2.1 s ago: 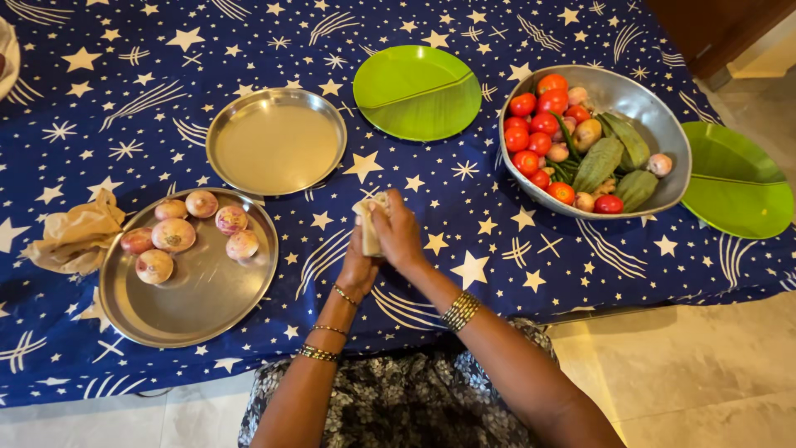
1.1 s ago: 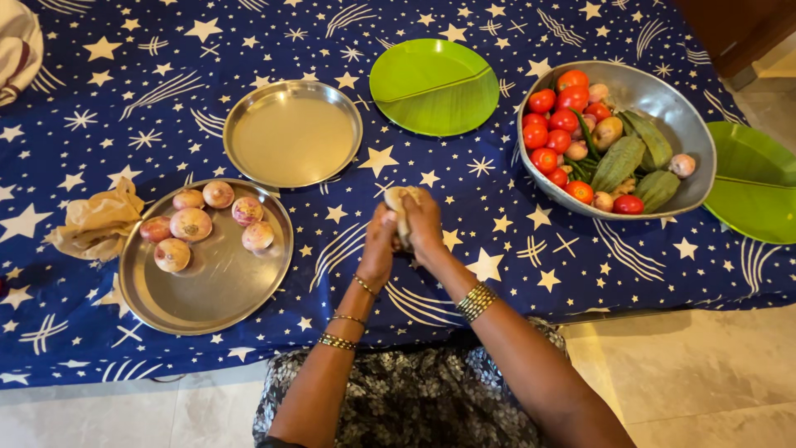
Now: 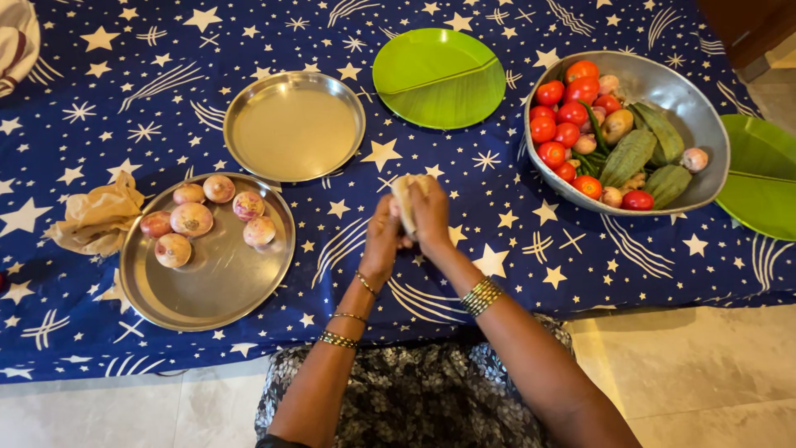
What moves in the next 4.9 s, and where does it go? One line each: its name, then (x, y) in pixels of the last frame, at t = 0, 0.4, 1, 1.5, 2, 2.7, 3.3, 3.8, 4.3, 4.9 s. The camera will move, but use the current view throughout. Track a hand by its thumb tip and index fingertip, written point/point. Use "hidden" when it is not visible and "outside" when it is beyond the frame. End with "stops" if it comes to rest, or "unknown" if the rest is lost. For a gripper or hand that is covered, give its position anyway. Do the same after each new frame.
folded beige wiping cloth: (404, 202) (376, 219) (378, 211) (394, 206) (406, 203) (404, 205) (400, 204) (429, 187) (391, 209) (390, 204)
left hand: (395, 207)/(406, 198) (364, 203)/(384, 198) (374, 204)/(391, 197) (383, 207)/(399, 204) (401, 210)/(407, 193) (390, 202)/(400, 201) (411, 220)/(405, 198) (402, 212)/(397, 184) (380, 200)/(389, 192) (393, 215)/(388, 190)
right hand: (413, 185)/(409, 188) (383, 203)/(391, 199) (384, 202)/(395, 194) (397, 193)/(394, 186) (408, 181)/(398, 190) (411, 183)/(399, 191) (404, 190)/(403, 184) (436, 169)/(429, 173) (396, 188)/(397, 189) (395, 198)/(396, 187)

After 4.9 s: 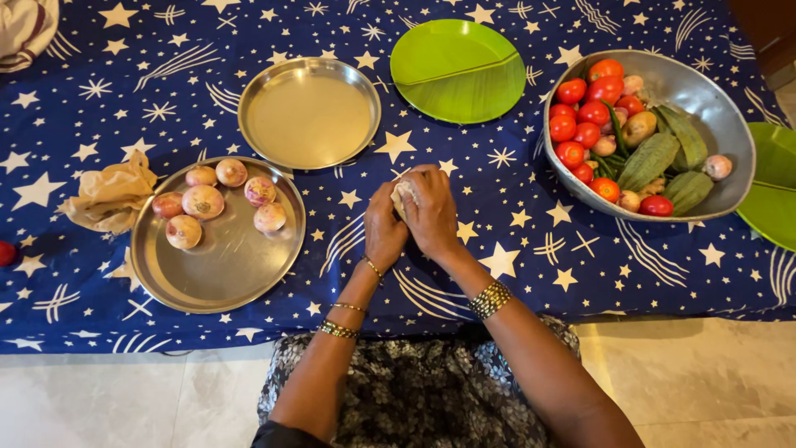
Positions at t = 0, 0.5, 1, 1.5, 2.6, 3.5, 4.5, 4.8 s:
folded beige wiping cloth: (403, 197) (401, 210) (404, 196) (416, 190) (414, 197) (432, 200) (414, 201) (428, 185)
left hand: (405, 208)/(401, 182) (404, 216)/(404, 200) (428, 232)/(422, 217) (425, 231)/(421, 221) (413, 213)/(413, 199) (428, 224)/(428, 207) (412, 201)/(421, 208) (415, 211)/(428, 221)
right hand: (408, 191)/(409, 180) (410, 192)/(409, 182) (408, 191)/(409, 184) (417, 189)/(419, 184) (423, 179)/(421, 174) (434, 179)/(425, 182) (419, 176)/(422, 176) (435, 166)/(436, 168)

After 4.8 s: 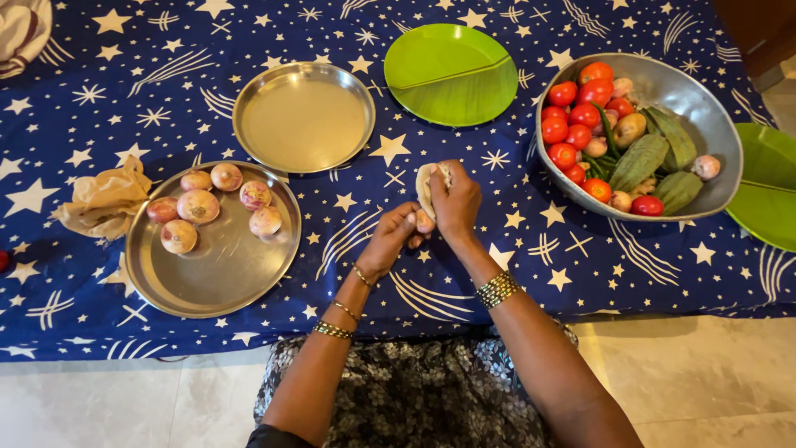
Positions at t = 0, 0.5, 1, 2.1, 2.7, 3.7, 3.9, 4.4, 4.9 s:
folded beige wiping cloth: (427, 187) (384, 231) (422, 199) (406, 207) (429, 194) (418, 205) (408, 218) (425, 199) (432, 193)
small pink onion: (423, 221) (381, 186) hidden hidden (417, 209) (405, 205) (392, 198) (411, 203) (420, 206)
left hand: (414, 213)/(426, 223) (379, 187)/(380, 182) (412, 207)/(424, 224) (396, 199)/(409, 201) (421, 213)/(427, 202) (403, 202)/(411, 201) (402, 199)/(400, 182) (403, 202)/(412, 182) (422, 214)/(425, 191)
right hand: (434, 169)/(434, 171) (384, 209)/(387, 201) (428, 171)/(430, 173) (411, 183)/(414, 185) (432, 171)/(435, 175) (420, 181)/(424, 184) (409, 188)/(416, 190) (426, 175)/(430, 178) (435, 170)/(438, 173)

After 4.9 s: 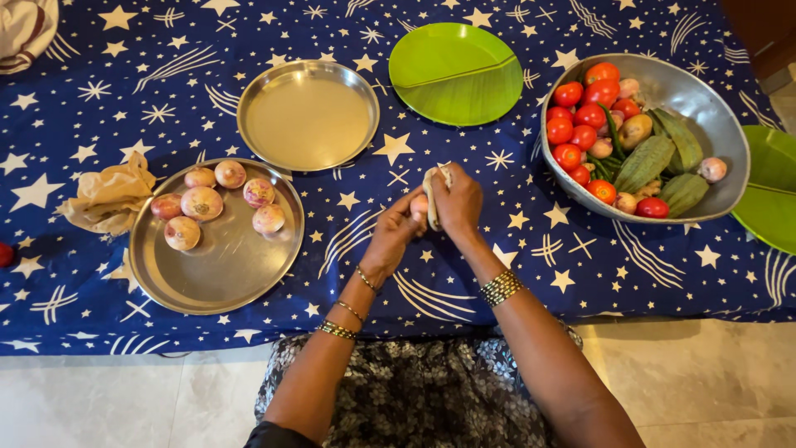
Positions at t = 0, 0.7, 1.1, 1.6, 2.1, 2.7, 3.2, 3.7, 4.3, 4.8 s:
folded beige wiping cloth: (433, 193) (434, 189) (417, 201) (420, 203) (416, 200) (412, 210) (428, 203) (406, 212) (415, 209) (422, 210)
small pink onion: (420, 205) (424, 205) (402, 201) hidden hidden hidden hidden hidden hidden hidden
left hand: (422, 214)/(426, 190) (416, 208)/(433, 211) (390, 195)/(412, 195) (422, 211)/(430, 198) (406, 204)/(418, 209) (398, 200)/(419, 197) (427, 218)/(438, 232) (386, 196)/(411, 199) (405, 203)/(423, 198) (414, 208)/(424, 217)
right hand: (435, 170)/(438, 172) (436, 165)/(440, 170) (419, 173)/(424, 178) (421, 177)/(427, 181) (418, 177)/(426, 181) (410, 183)/(419, 187) (425, 179)/(432, 184) (409, 186)/(416, 190) (417, 183)/(423, 187) (420, 181)/(424, 195)

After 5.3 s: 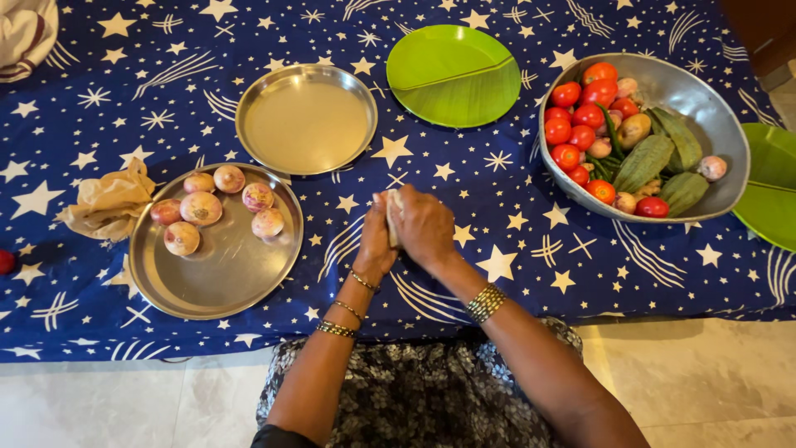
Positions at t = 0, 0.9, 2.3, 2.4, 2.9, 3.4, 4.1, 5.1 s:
folded beige wiping cloth: (393, 214) (391, 219) (621, 219) (622, 221) (634, 206) (605, 199) (432, 218) (418, 211)
pink and yellow onion: (626, 203) (626, 203) hidden hidden hidden (597, 181) (416, 221) (418, 239)
left hand: (375, 195)/(402, 197) (367, 193)/(390, 203) (246, 218)/(223, 221) (291, 213)/(272, 208) (348, 200)/(341, 187) (396, 212)/(390, 197) (404, 211)/(423, 207) (405, 212)/(426, 227)
right hand: (390, 196)/(405, 200) (391, 199)/(402, 205) (627, 175)/(626, 176) (623, 178)/(621, 175) (648, 175)/(655, 169) (628, 160)/(632, 155) (438, 196)/(437, 187) (401, 206)/(407, 208)

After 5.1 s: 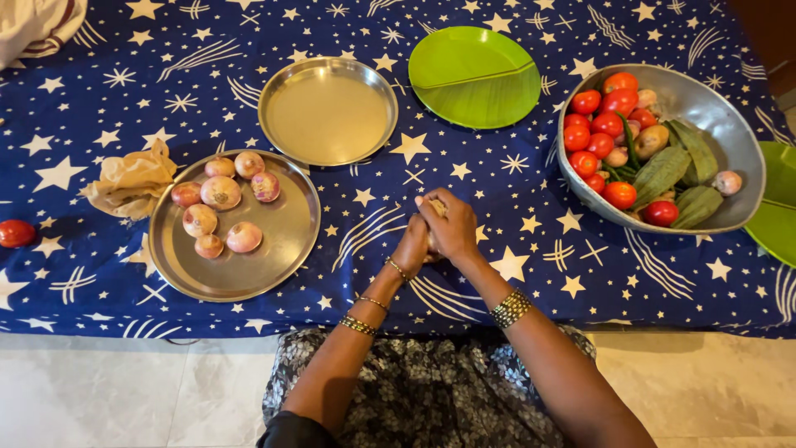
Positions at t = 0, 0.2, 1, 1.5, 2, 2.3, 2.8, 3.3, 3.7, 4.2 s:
folded beige wiping cloth: (437, 207) (441, 206) (457, 205) (460, 205) (462, 206) (475, 201) (441, 209) (446, 212) (449, 214) (433, 210)
pink and yellow onion: (435, 235) (435, 238) (438, 229) (447, 228) (455, 227) (453, 221) (442, 229) (427, 211) (415, 197) hidden
left hand: (422, 207)/(441, 224) (418, 202)/(444, 227) (419, 202)/(447, 228) (429, 209)/(450, 207) (459, 231)/(460, 222) (441, 212)/(463, 216) (435, 210)/(448, 232) (415, 198)/(434, 203) (415, 199)/(407, 190) (415, 197)/(429, 189)
right hand: (420, 200)/(425, 203) (440, 184)/(436, 196) (466, 171)/(450, 192) (426, 190)/(426, 189) (478, 165)/(455, 189) (492, 160)/(466, 178) (443, 180)/(430, 194) (433, 186)/(428, 195) (458, 167)/(446, 173) (472, 162)/(441, 163)

